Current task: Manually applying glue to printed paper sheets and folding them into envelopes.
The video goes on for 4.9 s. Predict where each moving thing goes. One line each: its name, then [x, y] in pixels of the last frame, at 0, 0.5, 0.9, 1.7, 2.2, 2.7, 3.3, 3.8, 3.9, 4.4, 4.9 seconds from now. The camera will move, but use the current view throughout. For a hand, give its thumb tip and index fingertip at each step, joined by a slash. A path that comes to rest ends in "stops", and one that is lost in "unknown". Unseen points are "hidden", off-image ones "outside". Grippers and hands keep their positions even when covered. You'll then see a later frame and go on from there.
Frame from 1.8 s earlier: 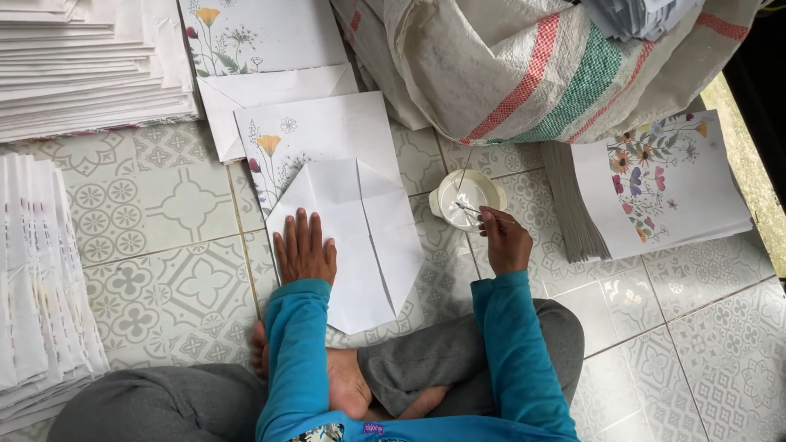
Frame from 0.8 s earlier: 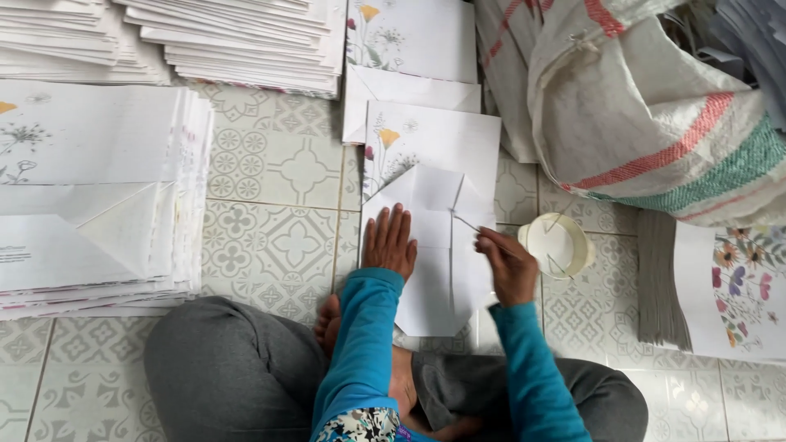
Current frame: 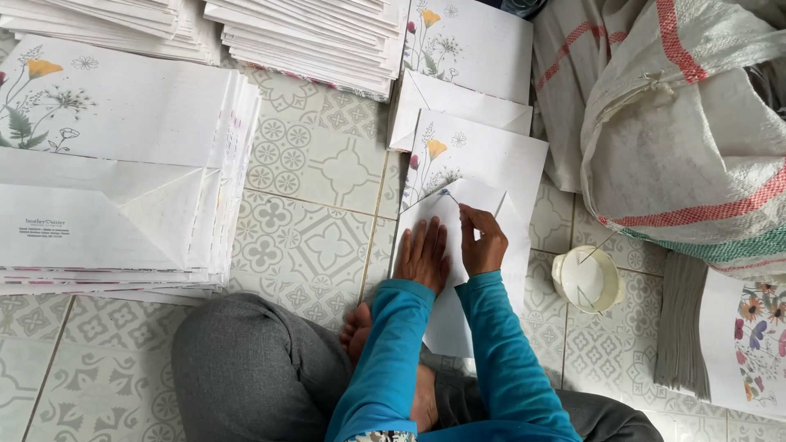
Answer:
thin glue brush with blue tip: [458, 204] [431, 218] [460, 204] [491, 194] [542, 223] [538, 232] [529, 203] [551, 245] [549, 240] [536, 224] [530, 211]
right hand: [467, 215]/[461, 206] [439, 228]/[432, 224] [468, 212]/[460, 204] [502, 207]/[496, 197] [553, 229]/[550, 224] [544, 232]/[541, 231] [531, 201]/[529, 203] [554, 243]/[554, 246] [550, 236]/[552, 238] [540, 223]/[539, 223] [531, 210]/[530, 208]

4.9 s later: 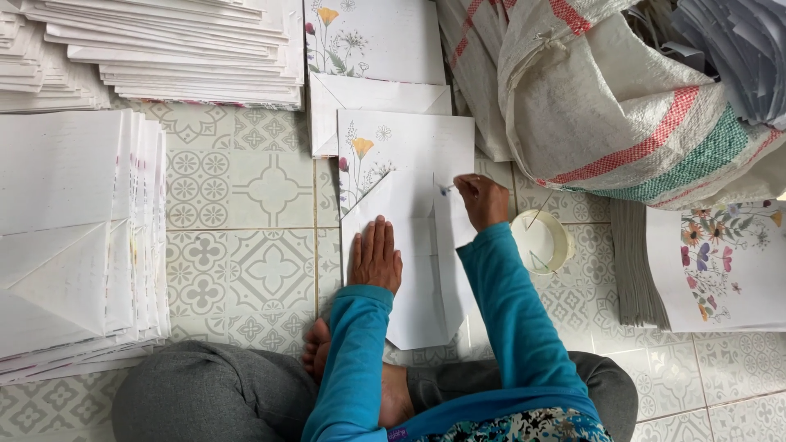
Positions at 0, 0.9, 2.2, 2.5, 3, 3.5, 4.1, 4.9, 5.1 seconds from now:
thin glue brush with blue tip: [458, 184] [557, 236] [547, 302] [560, 291] [560, 292] [499, 299] [486, 308] [498, 296] [496, 302]
left hand: [399, 251]/[390, 223] [399, 251]/[390, 223] [350, 295]/[350, 263] [351, 296]/[352, 264] [354, 296]/[351, 261] [368, 312]/[353, 263] stops
right hand: [458, 183]/[458, 181] [570, 245]/[565, 237] [551, 289]/[548, 284] [557, 289]/[554, 283] [553, 295]/[550, 295] [504, 299]/[501, 295] [491, 307]/[488, 303] [501, 296]/[497, 296] [497, 302]/[495, 299]

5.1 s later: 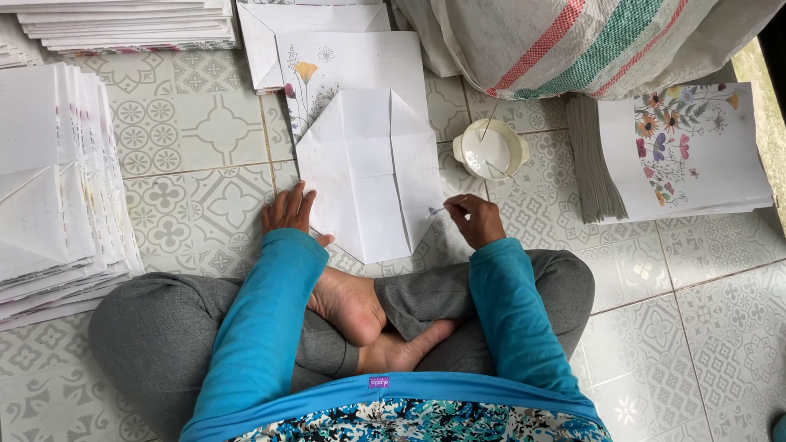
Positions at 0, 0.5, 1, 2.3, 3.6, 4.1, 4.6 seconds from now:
thin glue brush with blue tip: [450, 206] [412, 238] [406, 243] [403, 243] [339, 231] [341, 234] [373, 254]
left hand: [332, 236]/[312, 195] [332, 236]/[312, 194] [332, 238]/[313, 195] [332, 237]/[314, 195] [312, 225]/[318, 198] [309, 227]/[318, 197] [307, 230]/[317, 198]
right hand: [451, 205]/[449, 204] [406, 243]/[410, 244] [402, 243]/[402, 241] [407, 242]/[401, 242] [345, 231]/[344, 228] [350, 234]/[346, 232] [379, 250]/[374, 249]

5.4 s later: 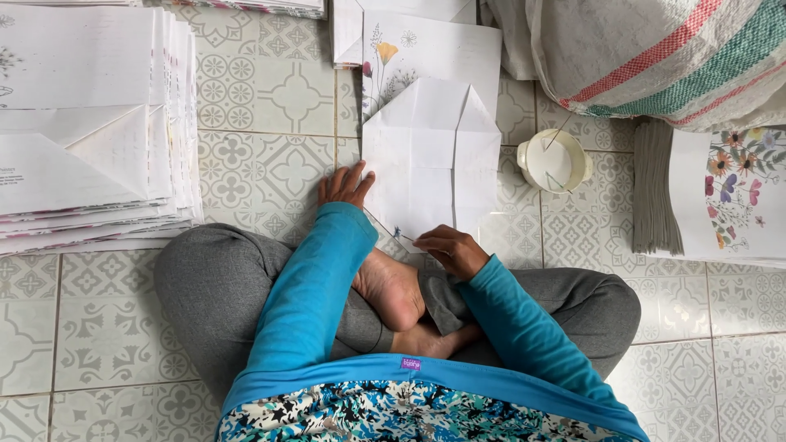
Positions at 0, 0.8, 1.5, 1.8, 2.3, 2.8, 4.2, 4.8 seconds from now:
thin glue brush with blue tip: [416, 242] [389, 206] [564, 180] [557, 194] [542, 207] stops
white floral-print paper bag: [431, 129] [431, 129] [431, 129] [431, 129] [431, 129] [427, 140] stops
left hand: [358, 217]/[371, 176] [359, 213]/[372, 177] [353, 203]/[364, 170] [358, 173]/[361, 142] [368, 167]/[359, 123] [363, 174]/[362, 133] [402, 180]/[412, 153] [400, 181]/[416, 156]
right hand: [427, 246]/[417, 243] [389, 204]/[391, 204] [592, 186]/[603, 188] [587, 198]/[587, 198] [559, 235]/[571, 215] [490, 175]/[497, 118] [448, 183]/[436, 155] [474, 207]/[469, 200]

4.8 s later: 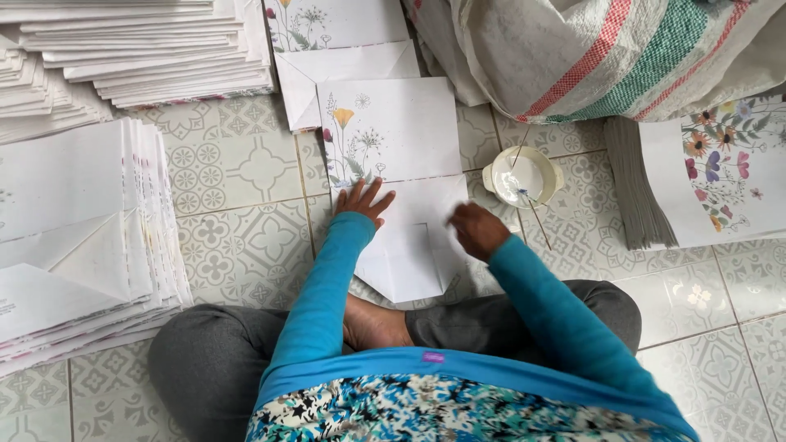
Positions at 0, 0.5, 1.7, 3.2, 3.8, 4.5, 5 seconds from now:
white floral-print paper bag: [394, 179] [399, 168] [394, 165] [379, 175] [351, 12] [357, 25] [357, 25]
white floral-print paper bag: [52, 228] [52, 228] [52, 228] [52, 228] [52, 228] [52, 228] [89, 193]
left hand: [381, 219]/[391, 192] [384, 208]/[388, 200] [359, 276]/[347, 253] [343, 223]/[328, 192] [330, 99]/[292, 61] [295, 127]/[264, 83] [137, 273]/[101, 234]
right hand: [456, 230]/[450, 224] [437, 270]/[426, 234] [372, 248]/[388, 202] [428, 219]/[457, 199] [413, 58]/[425, 32] [401, 141]/[435, 84] [413, 274]/[401, 236]

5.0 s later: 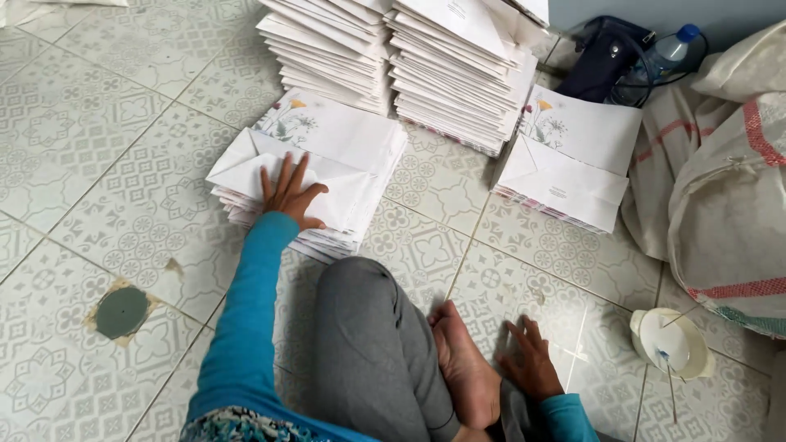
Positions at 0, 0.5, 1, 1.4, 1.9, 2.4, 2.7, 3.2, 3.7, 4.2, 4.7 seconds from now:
thin glue brush with blue tip: [669, 384] [669, 384] [669, 384] [669, 384] [669, 384] [684, 346] [663, 343] [674, 347] [664, 342] stops
white floral-print paper bag: [307, 160] [407, 206] [530, 268] [521, 277] [525, 274] [535, 275] stops
left hand: [320, 227]/[322, 191] [448, 298]/[441, 303] [495, 312]/[481, 318] [472, 334]/[490, 311] [521, 306]/[515, 272] [527, 303]/[526, 274] stops
right hand: [500, 361]/[508, 322] [516, 285]/[499, 267] [553, 332]/[586, 314] [554, 342]/[592, 315] [633, 370]/[642, 381] [693, 350]/[696, 342] [671, 344]/[671, 337] [690, 347]/[688, 343] [682, 346]/[678, 342] [679, 347]/[676, 346] [678, 348]/[675, 348]

